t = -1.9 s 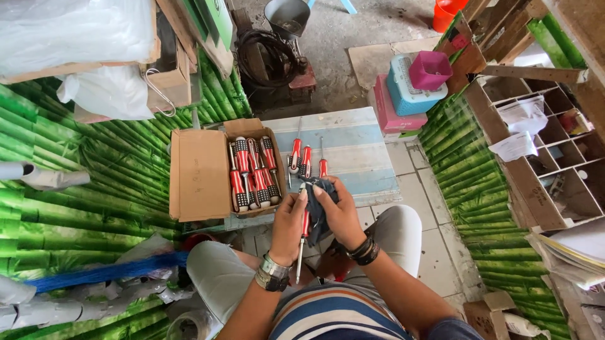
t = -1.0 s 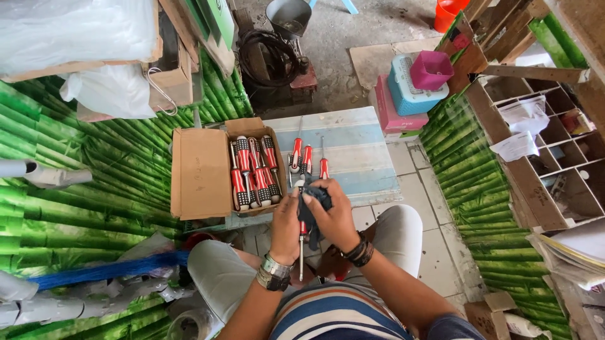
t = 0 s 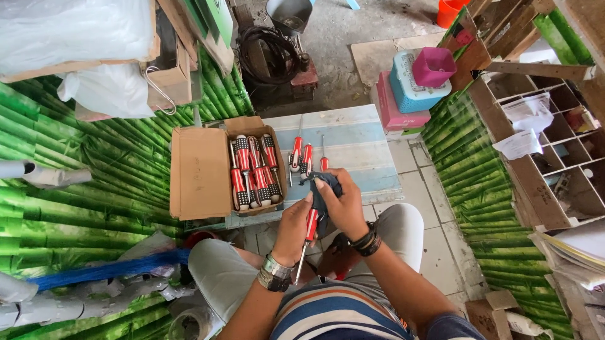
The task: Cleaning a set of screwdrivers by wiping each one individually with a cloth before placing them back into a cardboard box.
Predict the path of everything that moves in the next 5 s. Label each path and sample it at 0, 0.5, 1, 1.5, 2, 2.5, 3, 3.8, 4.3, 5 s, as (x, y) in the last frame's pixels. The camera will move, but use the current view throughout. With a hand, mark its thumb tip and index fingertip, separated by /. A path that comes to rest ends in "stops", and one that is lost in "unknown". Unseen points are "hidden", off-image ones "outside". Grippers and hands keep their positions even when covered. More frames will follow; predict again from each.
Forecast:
flag-patterned screwdriver: (311, 227) (298, 223) (298, 222) (307, 223) (306, 222) (297, 216) (296, 218) (304, 225) (309, 224) (299, 219)
dark blue-grey cloth: (322, 195) (304, 220) (301, 203) (312, 190) (315, 202) (306, 212) (303, 219) (305, 197) (323, 204) (307, 212)
left hand: (309, 196)/(317, 218) (288, 188)/(307, 195) (284, 196)/(298, 189) (300, 195)/(312, 210) (301, 190)/(307, 207) (283, 190)/(296, 206) (280, 190)/(289, 204) (289, 197)/(309, 195) (308, 197)/(314, 217) (281, 191)/(301, 203)
right hand: (320, 180)/(321, 173) (298, 231)/(300, 221) (295, 207)/(296, 196) (300, 178)/(300, 171) (313, 174)/(305, 180) (301, 199)/(308, 187) (295, 217)/(299, 208) (293, 192)/(293, 180) (310, 172)/(303, 175) (302, 203)/(307, 191)

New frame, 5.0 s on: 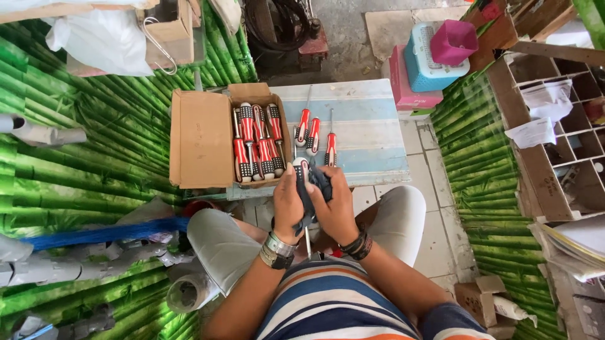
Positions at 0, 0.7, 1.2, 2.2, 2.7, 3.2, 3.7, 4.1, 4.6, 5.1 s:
flag-patterned screwdriver: (304, 198) (307, 207) (314, 204) (300, 191) (288, 190) (289, 189) (290, 187) (284, 186) (288, 188) (296, 199)
dark blue-grey cloth: (315, 192) (306, 183) (324, 174) (310, 202) (314, 231) (316, 224) (313, 230) (301, 221) (306, 213) (296, 173)
left hand: (287, 168)/(308, 182) (291, 169)/(310, 165) (311, 175)/(320, 199) (281, 170)/(286, 160) (259, 170)/(287, 172) (267, 167)/(287, 166) (261, 163)/(290, 158) (257, 161)/(287, 156) (266, 164)/(289, 161) (272, 168)/(290, 168)
right hand: (310, 181)/(316, 169) (296, 185)/(295, 172) (315, 151)/(312, 151) (304, 194)/(310, 183) (304, 225)/(309, 213) (307, 207)/(305, 203) (302, 222)/(305, 209) (292, 215)/(290, 204) (293, 204)/(291, 190) (285, 164)/(286, 155)

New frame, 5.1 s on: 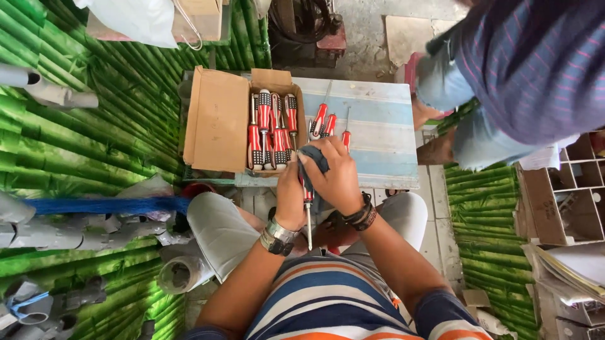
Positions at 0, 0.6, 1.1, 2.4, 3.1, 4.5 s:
flag-patterned screwdriver: (307, 192) (306, 188) (313, 190) (323, 193) (320, 190) (317, 192)
dark blue-grey cloth: (315, 165) (318, 185) (329, 147) (332, 165) (333, 172) (321, 181)
left hand: (287, 157)/(305, 159) (294, 161)/(304, 156) (307, 156)/(318, 177) (323, 157)/(334, 182) (321, 154)/(325, 174) (309, 164)/(321, 173)
right hand: (304, 155)/(307, 145) (304, 177)/(306, 168) (322, 133)/(324, 124) (324, 152)/(326, 142) (340, 150)/(334, 146) (317, 198)/(319, 187)

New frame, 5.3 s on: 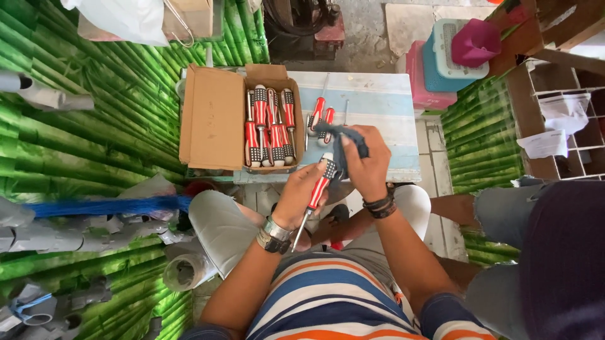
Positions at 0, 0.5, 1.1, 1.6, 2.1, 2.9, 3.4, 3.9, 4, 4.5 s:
flag-patterned screwdriver: (319, 191) (315, 191) (323, 191) (311, 181) (310, 180) (316, 187) (317, 188) (319, 191) (322, 188) (325, 192)
dark blue-grey cloth: (344, 144) (325, 172) (339, 164) (322, 189) (320, 192) (336, 176) (337, 173) (336, 166) (346, 157) (342, 161)
left hand: (322, 164)/(328, 183) (310, 157)/(330, 176) (326, 163)/(332, 184) (307, 154)/(315, 166) (303, 151)/(320, 169) (313, 155)/(327, 167) (314, 155)/(331, 165) (317, 157)/(333, 156) (317, 162)/(332, 164) (324, 167)/(337, 176)
right hand: (347, 136)/(347, 128) (319, 184)/(317, 171) (335, 142)/(333, 136) (314, 190)/(314, 177) (314, 198)/(313, 186) (336, 167)/(332, 159) (340, 165)/(337, 158) (336, 155)/(336, 147) (347, 146)/(347, 140) (342, 149)/(341, 141)

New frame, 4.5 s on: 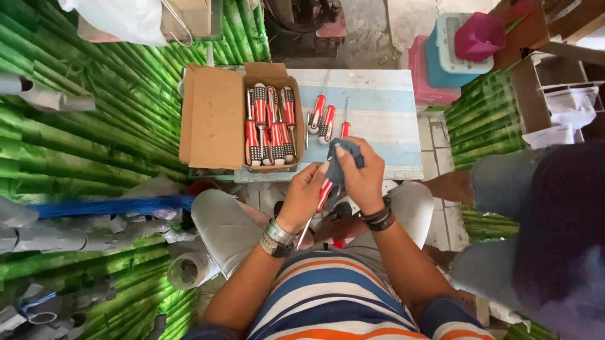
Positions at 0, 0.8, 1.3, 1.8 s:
dark blue-grey cloth: (341, 160) (350, 156) (346, 164) (352, 183)
left hand: (323, 166)/(336, 175) (315, 158)/(327, 180) (318, 161)/(332, 179) (333, 163)/(335, 189)
right hand: (341, 148)/(339, 140) (352, 146)/(354, 139) (340, 148)/(339, 142) (341, 146)/(334, 142)

